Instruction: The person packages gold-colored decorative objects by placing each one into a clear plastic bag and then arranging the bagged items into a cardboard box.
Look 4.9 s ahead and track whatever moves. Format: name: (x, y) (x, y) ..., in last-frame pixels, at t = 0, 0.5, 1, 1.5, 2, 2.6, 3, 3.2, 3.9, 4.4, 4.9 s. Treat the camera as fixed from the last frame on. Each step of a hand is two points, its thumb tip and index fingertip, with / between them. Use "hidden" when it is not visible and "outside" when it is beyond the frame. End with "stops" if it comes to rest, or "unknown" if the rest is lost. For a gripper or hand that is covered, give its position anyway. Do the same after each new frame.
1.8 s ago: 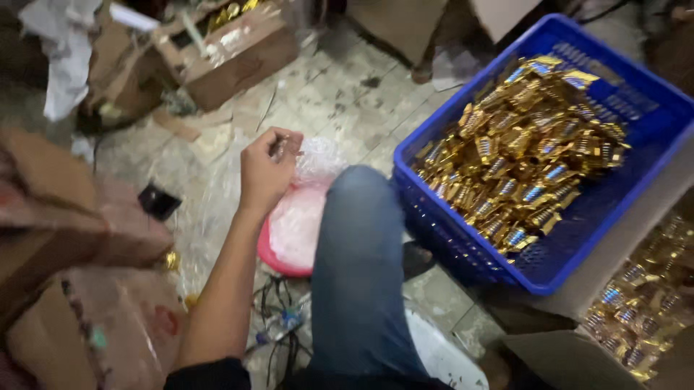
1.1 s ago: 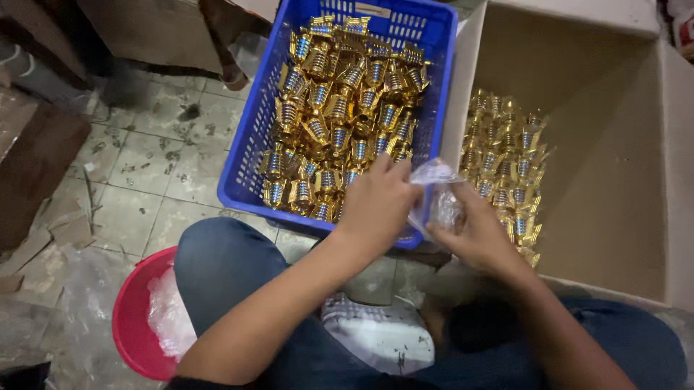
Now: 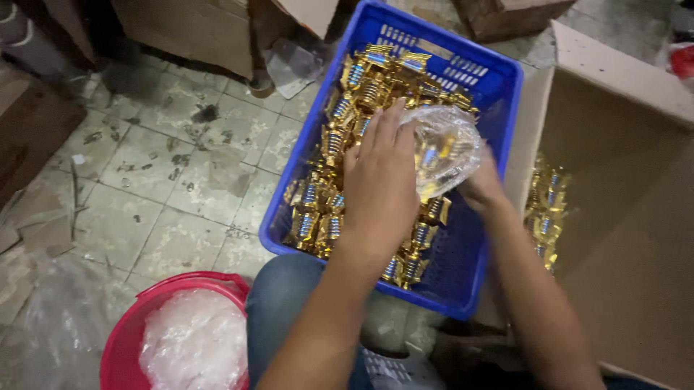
clear plastic bag: (442, 149) (531, 274) (532, 263) (545, 266) (560, 266) (540, 284) (510, 277) (531, 270) (585, 256) (553, 251) (573, 267)
gold trophy-shaped ornament: (439, 157) (545, 285) (521, 286) (527, 287) (539, 279) (532, 286) (508, 271) (491, 253) (548, 257) (519, 260) (552, 283)
left hand: (398, 185)/(413, 127) (507, 294)/(556, 256) (488, 278)/(522, 260) (509, 293)/(546, 264) (544, 265)/(568, 262) (551, 246)/(578, 240) (564, 256)/(581, 244) (567, 317)/(575, 205) (537, 283)/(529, 237) (557, 298)/(550, 234) (601, 303)/(579, 255)
right hand: (449, 150)/(457, 128) (533, 304)/(564, 260) (535, 310)/(527, 265) (540, 290)/(529, 265) (531, 287)/(531, 268) (519, 313)/(551, 302) (465, 290)/(488, 248) (479, 277)/(487, 247) (537, 296)/(538, 273) (517, 287)/(497, 266) (576, 277)/(579, 262)

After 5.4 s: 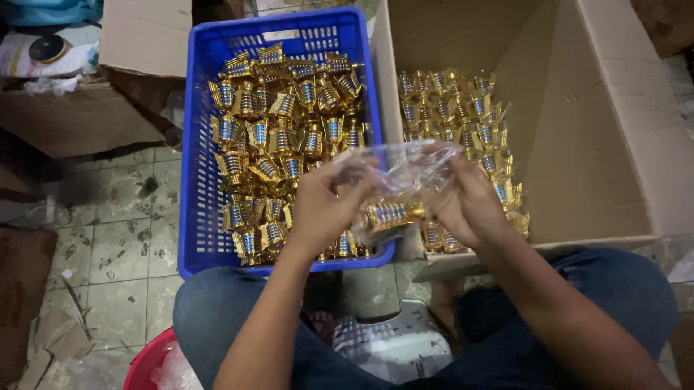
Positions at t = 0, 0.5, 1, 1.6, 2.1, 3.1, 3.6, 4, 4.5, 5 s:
clear plastic bag: (396, 182) (368, 184) (395, 207) (404, 212) (400, 216) (403, 200) (394, 192) (401, 198) (405, 199) (402, 187)
gold trophy-shaped ornament: (388, 214) (373, 207) (395, 214) (410, 229) (399, 234) (406, 215) (407, 209) (403, 209) (406, 204) (402, 192)
left hand: (383, 182)/(375, 160) (327, 152)/(352, 147) (339, 160)/(349, 176) (403, 196)/(418, 182) (415, 214)/(406, 181) (394, 199)/(400, 183) (388, 193)/(386, 167) (397, 196)/(399, 162) (394, 194)/(398, 167) (372, 180)/(383, 168)
right hand: (455, 156)/(428, 148) (395, 200)/(384, 172) (440, 158)/(419, 176) (414, 187)/(404, 178) (411, 207)/(408, 186) (406, 174)/(409, 163) (390, 203)/(387, 180) (401, 188)/(392, 176) (406, 206)/(402, 178) (439, 155)/(429, 168)

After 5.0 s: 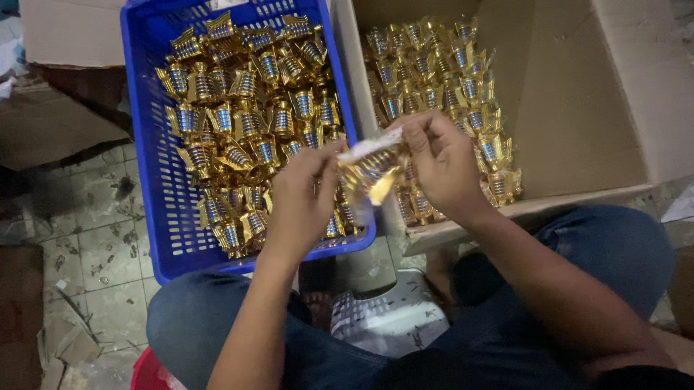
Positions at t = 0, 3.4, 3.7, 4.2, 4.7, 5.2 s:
clear plastic bag: hidden hidden hidden (147, 376) (380, 214) (372, 179)
right hand: (409, 127)/(399, 143) (413, 369)/(385, 338) (422, 310)/(415, 286) (424, 309)/(409, 282) (374, 233)/(378, 219) (412, 179)/(427, 177)

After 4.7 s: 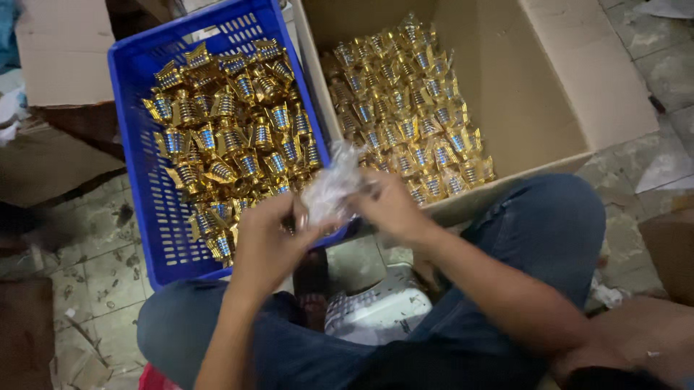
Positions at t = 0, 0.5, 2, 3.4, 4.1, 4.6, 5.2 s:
clear plastic bag: (334, 186) (329, 161) (127, 169) (320, 145) (331, 145) (333, 170) (326, 173)
gold trophy-shaped ornament: hidden hidden hidden (338, 180) (347, 163) (337, 182) (326, 182)
left hand: (337, 228)/(303, 231) (286, 184)/(287, 155) (117, 210)/(117, 183) (308, 201)/(306, 144) (361, 231)/(362, 164) (330, 184)/(324, 167) (318, 203)/(316, 202)
right hand: (332, 203)/(336, 193) (365, 160)/(377, 156) (210, 166)/(212, 156) (332, 207)/(335, 159) (350, 180)/(350, 147) (348, 196)/(343, 173) (342, 197)/(337, 168)

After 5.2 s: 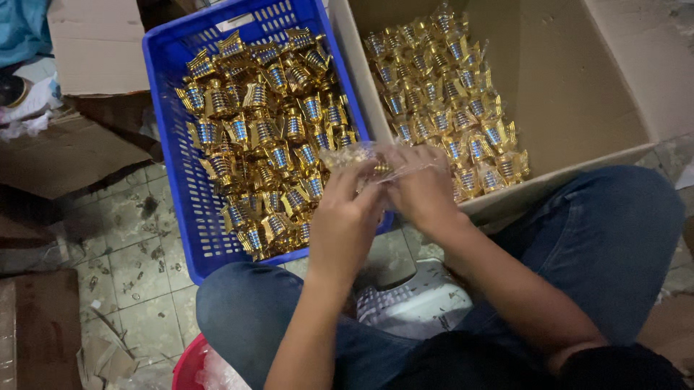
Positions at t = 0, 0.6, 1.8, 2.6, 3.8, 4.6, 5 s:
clear plastic bag: (380, 160) (363, 184) (417, 179) (409, 188) (405, 198) (396, 195) (393, 178)
gold trophy-shaped ornament: (380, 170) (357, 191) (422, 205) (411, 211) hidden (414, 204) (412, 194)
left hand: (378, 190)/(377, 189) (329, 184)/(327, 157) (391, 185)/(406, 156) (359, 170)/(376, 179) (416, 198)/(404, 159) (401, 198)/(392, 209) (382, 177)/(374, 188)
right hand: (389, 187)/(385, 157) (409, 216)/(402, 188) (438, 154)/(410, 165) (443, 141)/(432, 146) (401, 203)/(403, 191) (402, 176)/(407, 170) (395, 200)/(397, 175)

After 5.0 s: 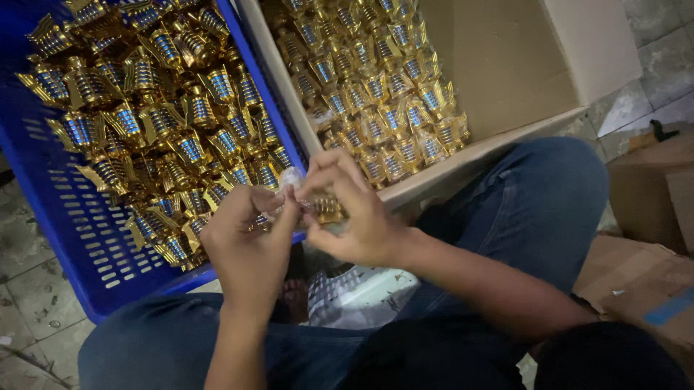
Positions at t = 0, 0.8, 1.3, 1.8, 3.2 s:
clear plastic bag: (298, 192) (305, 196) (307, 198) (314, 195) (332, 205)
left hand: (286, 190)/(276, 206) (298, 207)/(295, 210) (300, 201)/(297, 184) (271, 185)/(279, 170) (323, 210)/(314, 182)
right hand: (305, 217)/(299, 191) (314, 200)/(298, 172) (321, 196)/(316, 189) (351, 171)/(350, 189) (329, 236)/(315, 164)

